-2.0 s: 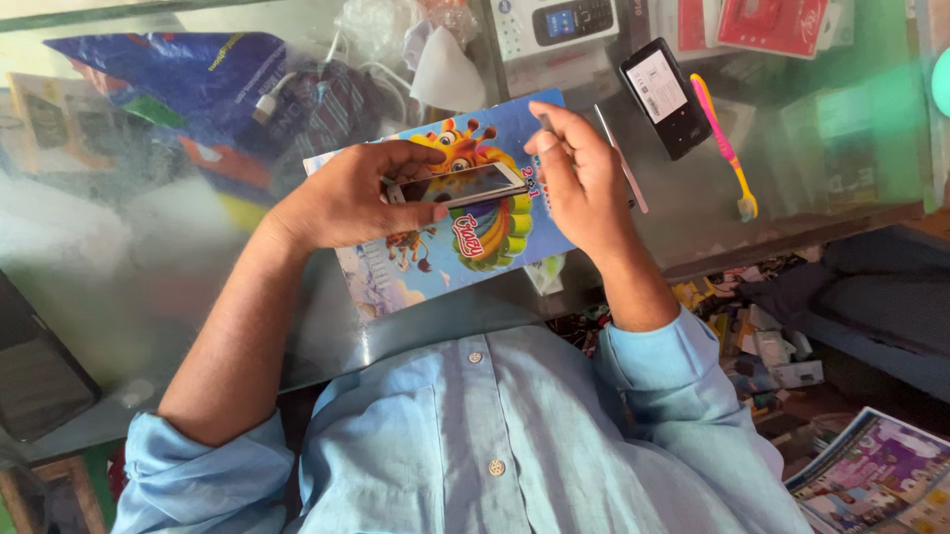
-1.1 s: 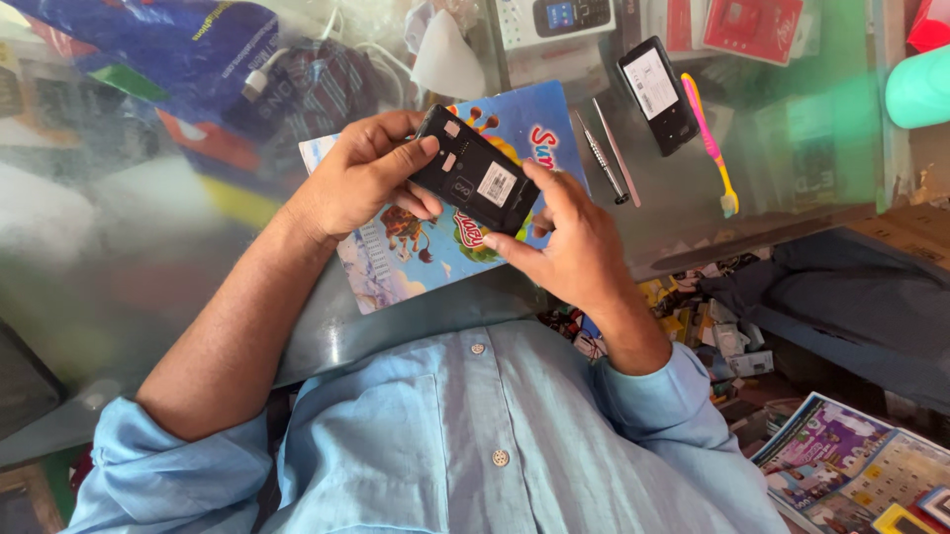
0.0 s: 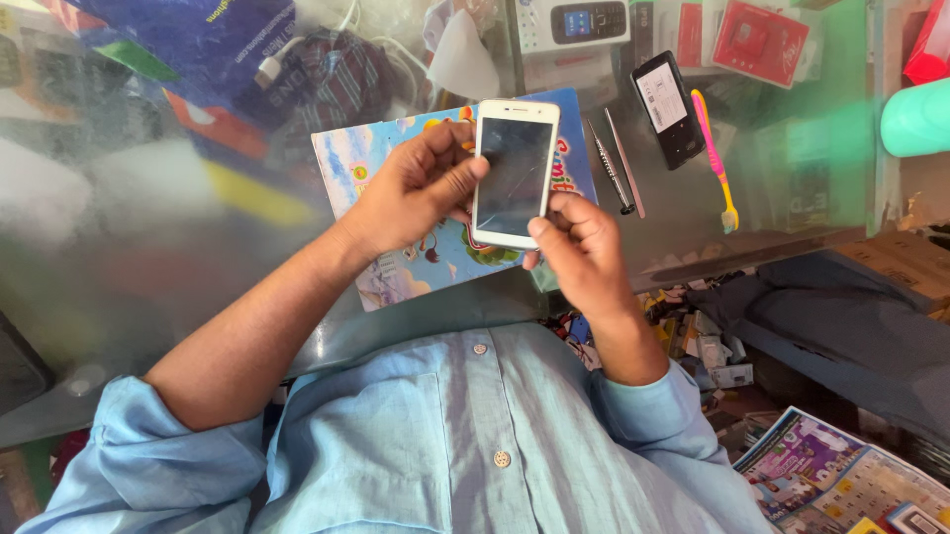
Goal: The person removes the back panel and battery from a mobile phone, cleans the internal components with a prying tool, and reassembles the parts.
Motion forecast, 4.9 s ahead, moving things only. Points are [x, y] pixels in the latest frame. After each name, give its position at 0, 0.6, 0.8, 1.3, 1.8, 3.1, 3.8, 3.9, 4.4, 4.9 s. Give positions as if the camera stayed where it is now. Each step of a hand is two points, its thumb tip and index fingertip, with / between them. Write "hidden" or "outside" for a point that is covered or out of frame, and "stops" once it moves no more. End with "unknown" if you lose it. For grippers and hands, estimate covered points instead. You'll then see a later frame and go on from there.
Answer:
smartphone with exposed black back: [514, 174] [491, 178] [494, 180] [502, 192] [508, 191] [483, 182] [486, 183] [491, 183] [494, 180] [484, 175]
cracked white-framed touchscreen glass: [514, 174] [511, 182] [510, 185] [507, 192] [517, 183] [519, 158] [567, 135] [574, 134] [577, 97] [565, 78]
metal prying tool with green handle: [546, 273] [543, 249] [539, 247] [589, 218] [576, 219] [548, 249] [612, 245] [627, 242] [659, 180] [631, 156]
left hand: [484, 165]/[496, 140] [491, 196]/[504, 128] [492, 204]/[496, 124] [490, 235]/[515, 147] [491, 239]/[511, 142] [488, 187]/[485, 120] [474, 179]/[492, 136] [471, 177]/[501, 141] [466, 167]/[518, 146] [452, 148]/[513, 144]
right hand: [534, 222]/[525, 209] [495, 257]/[512, 173] [490, 254]/[496, 183] [531, 213]/[562, 139] [525, 208]/[544, 167] [544, 212]/[554, 192] [567, 177]/[610, 158] [573, 185]/[626, 156] [595, 134]/[647, 111] [577, 120]/[616, 92]

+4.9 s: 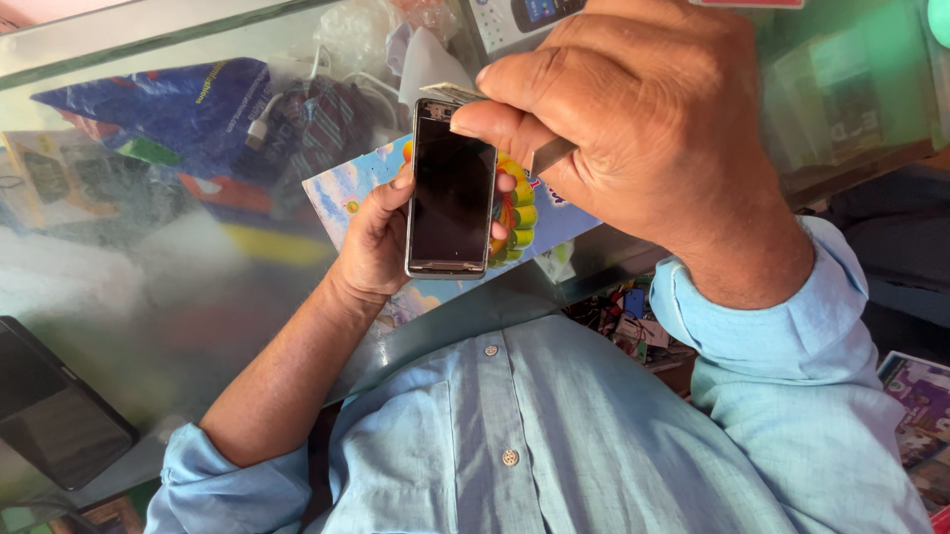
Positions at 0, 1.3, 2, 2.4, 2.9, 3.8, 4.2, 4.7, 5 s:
smartphone with exposed black back: [451, 190] [453, 190] [467, 168] [471, 171] [461, 178] [461, 169] [482, 171] stops
cracked white-framed touchscreen glass: [454, 93] [462, 78] [475, 107] [486, 121] [459, 127] [462, 107] [491, 118] [487, 126] [486, 117]
metal prying tool with green handle: [552, 153] [570, 104] [581, 161] [586, 188] [585, 197] [589, 153] stops
left hand: [405, 175]/[480, 148] [408, 166]/[483, 147] [424, 145]/[492, 147] [430, 150]/[495, 150] [416, 155]/[486, 148] [413, 148]/[484, 146] [478, 168]/[493, 150] [462, 154]/[490, 161] [452, 148]/[489, 158]
right hand: [485, 130]/[511, 93] [510, 89]/[524, 74] [504, 142]/[530, 119] [525, 155]/[544, 138] [510, 158]/[526, 146] [520, 124]/[528, 103] [530, 134]/[545, 119] [517, 142]/[530, 120] [533, 123]/[534, 109]

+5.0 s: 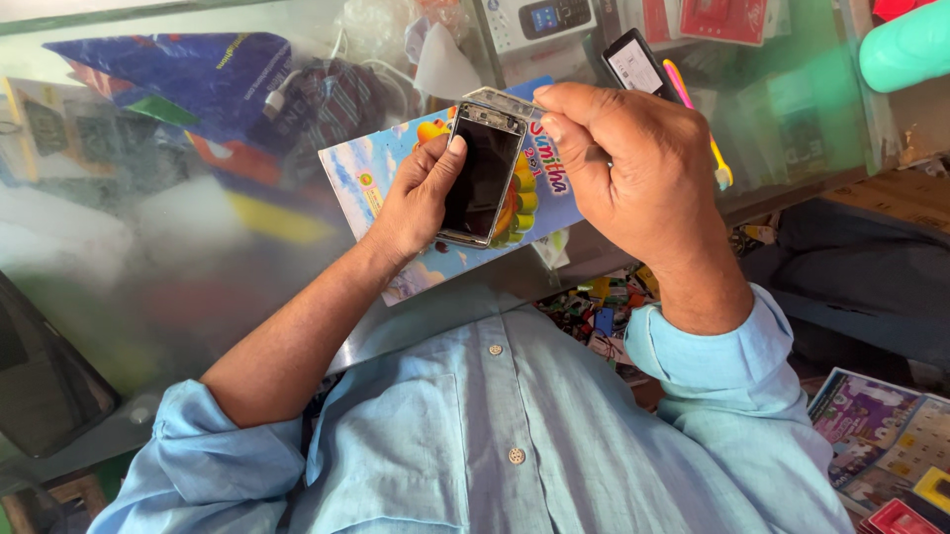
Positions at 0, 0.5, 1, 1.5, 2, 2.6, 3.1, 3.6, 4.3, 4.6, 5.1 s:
cracked white-framed touchscreen glass: [508, 104] [520, 96] [517, 109] [518, 109] [515, 113] [513, 115] [507, 119] [527, 107] [524, 116] [502, 147] [486, 190]
metal prying tool with green handle: [598, 154] hidden hidden hidden hidden hidden hidden hidden hidden hidden [534, 270]
right hand: [552, 115]/[554, 101] [582, 97]/[568, 80] [567, 115]/[564, 97] [569, 116]/[560, 90] [568, 122]/[557, 104] [572, 126]/[554, 101] [556, 138]/[548, 113] [582, 115]/[576, 87] [586, 130]/[571, 97] [550, 189]/[545, 153] [489, 267]/[517, 199]

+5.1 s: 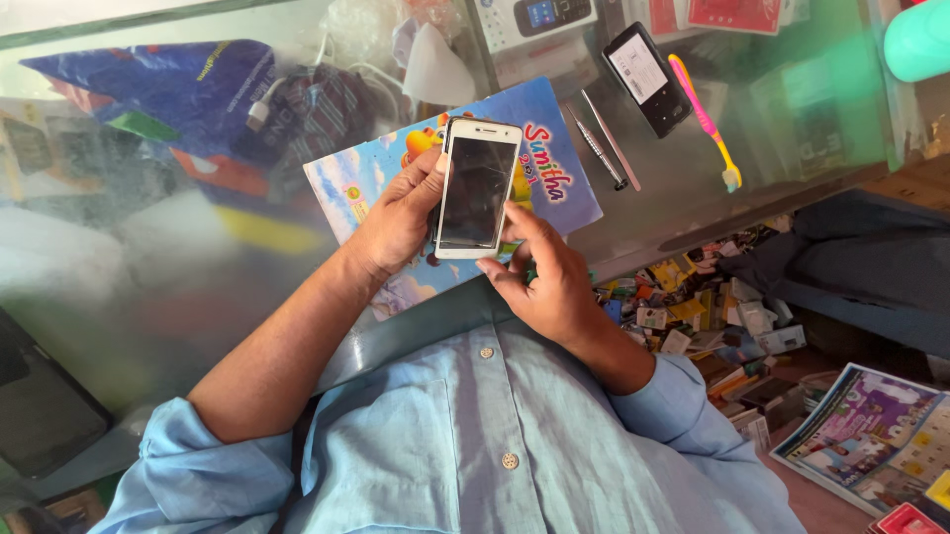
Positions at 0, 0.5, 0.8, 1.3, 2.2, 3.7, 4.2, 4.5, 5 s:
cracked white-framed touchscreen glass: [478, 190] [501, 200] [496, 190] [481, 163] [492, 153] [478, 191] [474, 193] [475, 190] [484, 187]
metal prying tool with green handle: [528, 270] [567, 263] [593, 259] [645, 250] hidden [566, 222] [557, 221] [568, 239] [567, 254]
left hand: [444, 160]/[478, 151] [478, 202]/[480, 160] [473, 200]/[475, 154] [449, 169]/[458, 138] [454, 183]/[477, 171] [466, 193]/[478, 170] [461, 188]/[473, 163] [462, 184]/[475, 165] [459, 176]/[444, 117]
right hand: [483, 267]/[509, 198] [469, 265]/[511, 166] [482, 265]/[501, 172] [494, 221]/[528, 140] [505, 184]/[522, 138] [505, 218]/[513, 185] [504, 225]/[516, 152] [519, 247]/[513, 212] [525, 245]/[508, 218]

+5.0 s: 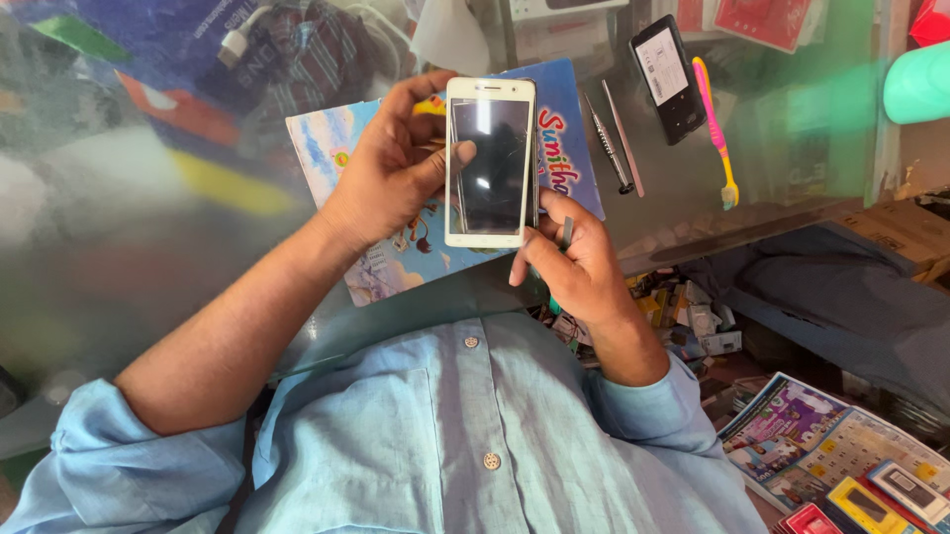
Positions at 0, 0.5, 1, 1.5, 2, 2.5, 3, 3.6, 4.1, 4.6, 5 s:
smartphone with exposed black back: [493, 163] [505, 155] [486, 153] [489, 162] [504, 174] [496, 193] [471, 192] [483, 200] [495, 205] stops
metal prying tool with green handle: [564, 245] [551, 245] hidden hidden hidden [587, 214] [600, 227] [607, 253] [643, 228] [633, 263] [653, 258]
left hand: [470, 148]/[459, 81] [443, 202]/[471, 89] [478, 165]/[498, 103] [449, 129]/[512, 147] [494, 177]/[507, 172] [493, 206]/[512, 188] [485, 214]/[503, 194] [480, 219]/[502, 189] [496, 221]/[502, 197] [498, 224]/[509, 197] [498, 225]/[512, 197]
right hand: [523, 230]/[507, 200] [522, 226]/[521, 182] [489, 241]/[501, 190] [500, 223]/[522, 179] [556, 196]/[592, 143] [555, 204]/[567, 196] [484, 201]/[490, 192] [486, 209]/[488, 197] [488, 212]/[507, 212] [495, 215]/[503, 219] [502, 218]/[519, 222]

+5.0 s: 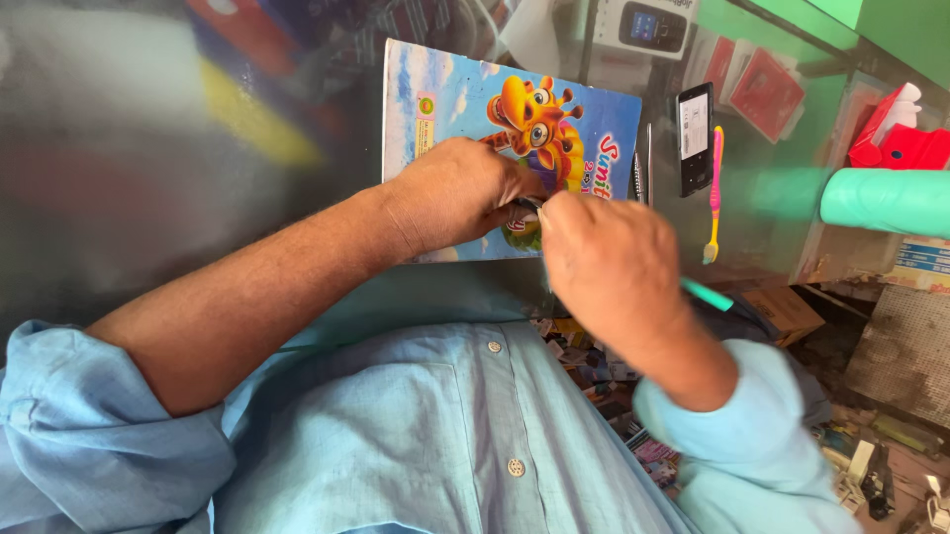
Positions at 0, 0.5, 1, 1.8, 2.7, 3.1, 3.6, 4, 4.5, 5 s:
smartphone with exposed black back: [527, 205] [527, 213] [532, 213] [522, 225] [548, 141] [502, 135] [509, 146] [468, 119] [484, 121] [501, 125]
metal prying tool with green handle: [686, 285] [735, 231] [703, 275] [671, 298] hidden hidden [563, 255] [536, 233] [575, 264] [560, 259]
left hand: [525, 224]/[545, 200] [526, 231]/[522, 217] [522, 230]/[542, 209] [507, 228]/[538, 218] [558, 204]/[533, 76] [536, 133]/[526, 112] [547, 146]/[539, 103] [460, 78]/[503, 80] [482, 68]/[553, 76] [500, 79]/[564, 83]
right hand: [544, 218]/[561, 226] [549, 218]/[566, 217] [556, 223]/[562, 209] [552, 241]/[559, 232] [529, 190]/[539, 186] [516, 239]/[525, 198] [505, 246]/[516, 215] [543, 235]/[536, 233] [546, 234]/[546, 223] [506, 266]/[537, 207]

